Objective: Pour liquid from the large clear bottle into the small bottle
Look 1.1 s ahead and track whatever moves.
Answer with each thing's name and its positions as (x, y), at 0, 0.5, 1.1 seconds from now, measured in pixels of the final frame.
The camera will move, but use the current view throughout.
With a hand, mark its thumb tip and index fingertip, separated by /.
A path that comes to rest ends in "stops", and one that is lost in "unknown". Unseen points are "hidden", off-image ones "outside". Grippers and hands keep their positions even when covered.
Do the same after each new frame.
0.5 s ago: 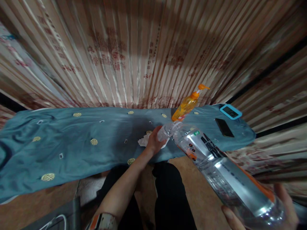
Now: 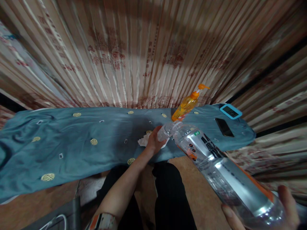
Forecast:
large clear bottle with silver label: hidden (228, 178) (224, 173)

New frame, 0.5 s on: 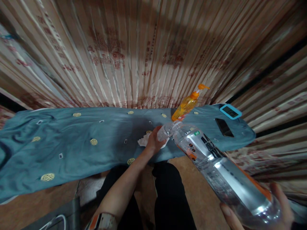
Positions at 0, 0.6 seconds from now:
large clear bottle with silver label: (228, 178) (223, 173)
right hand: (215, 199)/(277, 188) (213, 193)/(269, 183)

